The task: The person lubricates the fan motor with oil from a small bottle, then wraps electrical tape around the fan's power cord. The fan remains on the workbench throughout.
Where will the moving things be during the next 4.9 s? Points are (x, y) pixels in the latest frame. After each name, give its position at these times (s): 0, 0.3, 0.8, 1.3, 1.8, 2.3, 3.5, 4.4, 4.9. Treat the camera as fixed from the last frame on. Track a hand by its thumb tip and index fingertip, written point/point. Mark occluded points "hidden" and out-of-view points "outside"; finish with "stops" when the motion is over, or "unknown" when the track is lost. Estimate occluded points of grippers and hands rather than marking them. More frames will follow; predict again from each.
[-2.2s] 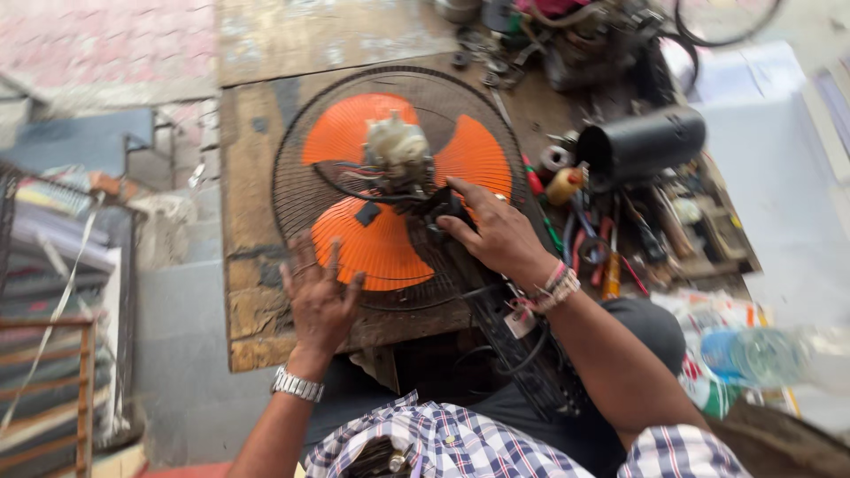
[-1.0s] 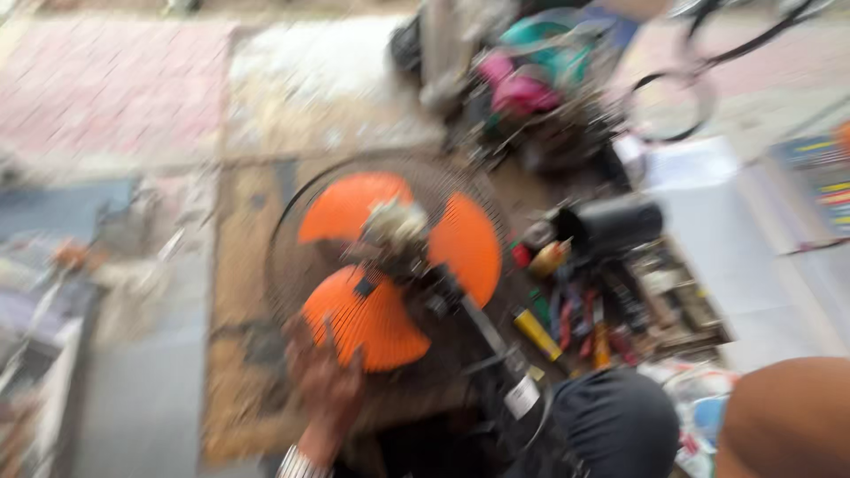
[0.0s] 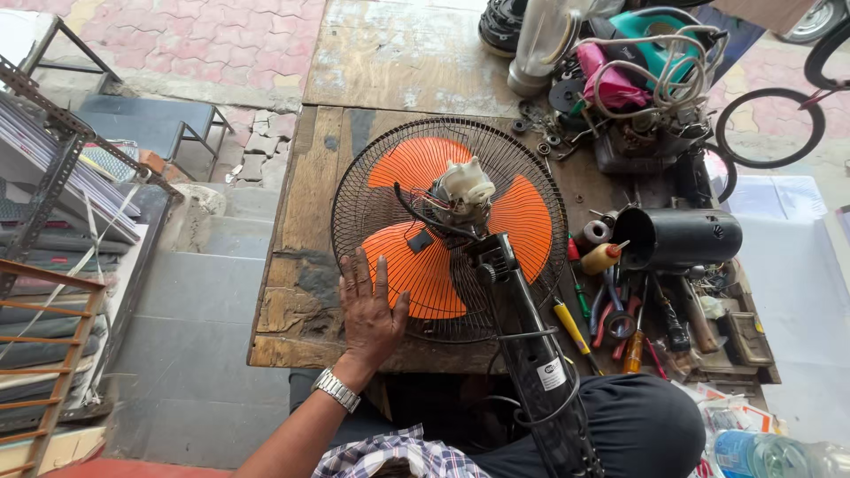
black fan with orange blades: (452, 236) (452, 236) (452, 236) (452, 236) (443, 231) (446, 230) (455, 180) (471, 195) (493, 207)
small yellowish oil bottle with red cap: (600, 258) (600, 258) (600, 258) (600, 258) (592, 253) (585, 242) (566, 245) (590, 257) (698, 247)
left hand: (406, 294)/(380, 257) (406, 291)/(379, 253) (408, 290)/(381, 253) (396, 303)/(372, 264) (348, 252)/(320, 239) (337, 233)/(346, 232) (385, 115)/(345, 76) (412, 231)/(374, 165) (465, 285)/(440, 223)
right hand: (662, 262)/(676, 238) (675, 259)/(688, 235) (697, 237)/(716, 213) (643, 253)/(655, 239) (576, 266)/(606, 250) (587, 251)/(590, 222) (583, 253)/(549, 224) (598, 258)/(584, 233) (694, 257)/(721, 235)

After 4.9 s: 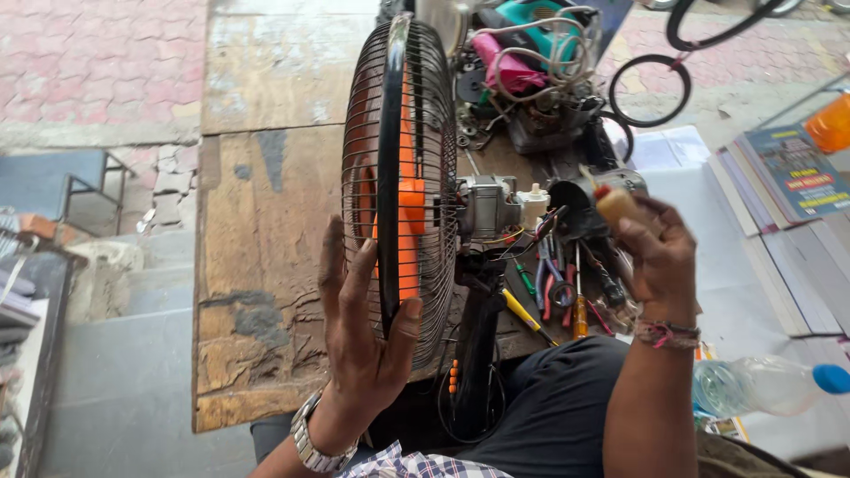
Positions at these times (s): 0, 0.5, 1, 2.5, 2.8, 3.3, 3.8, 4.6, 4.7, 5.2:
black fan with orange blades: (422, 215) (441, 215) (445, 213) (441, 213) (439, 211) (441, 213) (439, 214) (447, 214) stops
small yellowish oil bottle with red cap: (619, 210) (622, 172) (553, 172) (557, 174) (557, 173) (556, 175) (540, 177) (520, 179) stops
left hand: (411, 299)/(371, 243) (430, 320)/(387, 267) (432, 328)/(390, 271) (426, 324)/(385, 271) (426, 322)/(385, 268) (426, 324)/(384, 270) (431, 322)/(386, 266) (448, 315)/(407, 255) stops
right hand: (618, 220)/(636, 195) (603, 185)/(675, 136) (537, 191)/(577, 140) (537, 195)/(579, 146) (538, 193)/(581, 144) (534, 193)/(578, 145) (527, 196)/(581, 153) (507, 199)/(551, 154) stops

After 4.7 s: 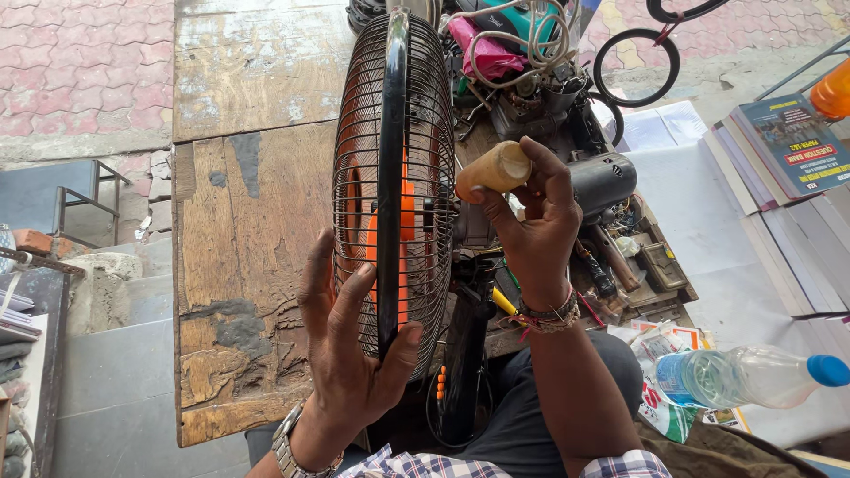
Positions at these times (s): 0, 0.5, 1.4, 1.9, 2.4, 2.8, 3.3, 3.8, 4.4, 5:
small yellowish oil bottle with red cap: (494, 171) (491, 170) (486, 169) (484, 167) (483, 165) (483, 165) (482, 165) (482, 165) (481, 163) (559, 148)

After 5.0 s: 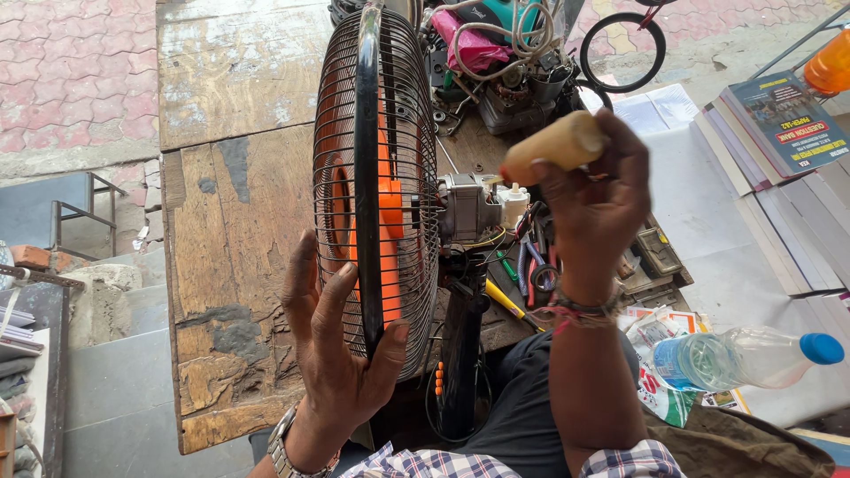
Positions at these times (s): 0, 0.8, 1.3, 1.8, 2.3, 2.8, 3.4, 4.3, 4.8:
small yellowish oil bottle with red cap: (552, 149) (545, 154) (544, 154) (545, 154) (545, 154) (534, 158) (526, 159) (595, 143) (593, 145)
right hand: (537, 164)/(595, 123) (528, 169)/(577, 122) (529, 168)/(576, 122) (528, 169)/(575, 123) (527, 169)/(574, 124) (521, 171)/(560, 127) (519, 168)/(556, 125) (583, 148)/(638, 114) (579, 153)/(635, 117)

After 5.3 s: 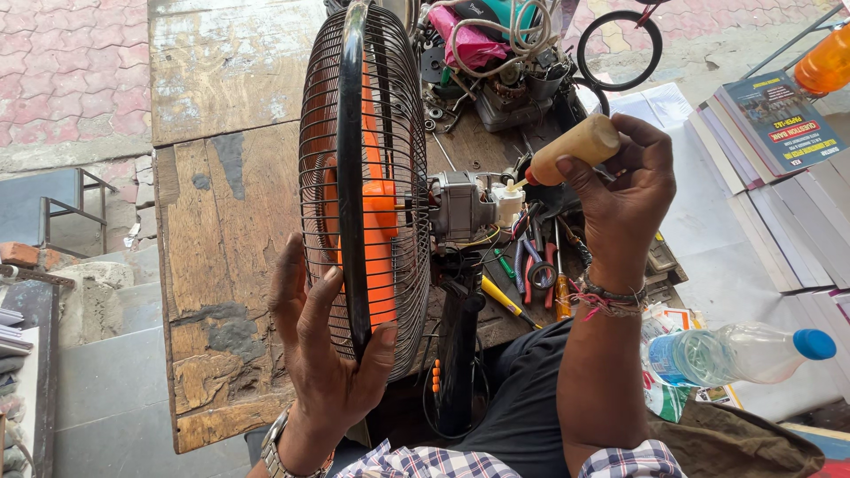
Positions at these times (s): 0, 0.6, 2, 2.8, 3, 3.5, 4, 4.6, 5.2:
black fan with orange blades: (392, 215) (393, 215) (396, 216) (392, 216) (393, 216) (374, 215) (362, 212) (352, 214) (351, 216)
small yellowish oil bottle with red cap: (572, 150) (592, 147) (579, 152) (587, 149) (578, 151) (615, 145) (573, 182) (563, 179) (539, 178)
right hand: (560, 159)/(613, 121) (581, 151)/(640, 123) (565, 161)/(622, 124) (574, 155)/(629, 125) (567, 157)/(624, 121) (608, 153)/(669, 125) (573, 196)/(601, 145) (564, 191)/(600, 149) (542, 190)/(574, 149)

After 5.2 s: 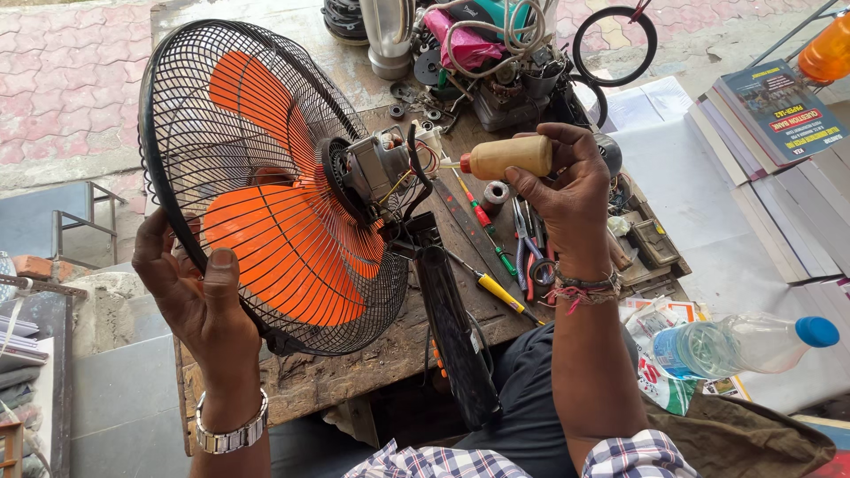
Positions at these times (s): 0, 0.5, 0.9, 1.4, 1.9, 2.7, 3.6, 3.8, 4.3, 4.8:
black fan with orange blades: (321, 202) (322, 203) (321, 204) (321, 206) (322, 205) (321, 206) (324, 234) (335, 235) stops
small yellowish oil bottle with red cap: (507, 158) (512, 159) (504, 165) (524, 154) (498, 144) (481, 172) (475, 167) stops
left hand: (225, 248)/(171, 218) (226, 249)/(173, 221) (224, 251)/(174, 223) (224, 256)/(172, 227) (229, 260)/(174, 233) (237, 285)/(183, 250) (221, 282)/(231, 266) (235, 266)/(224, 266) (296, 266)/(257, 246) (370, 284)/(342, 257)
right hand: (512, 171)/(542, 128) (509, 174)/(542, 131) (498, 182)/(532, 142) (533, 180)/(555, 156) (486, 156)/(512, 112) (472, 156)/(495, 122) (399, 256)/(405, 216) (398, 259)/(403, 218) (439, 229)/(433, 222) (434, 235)/(432, 205)

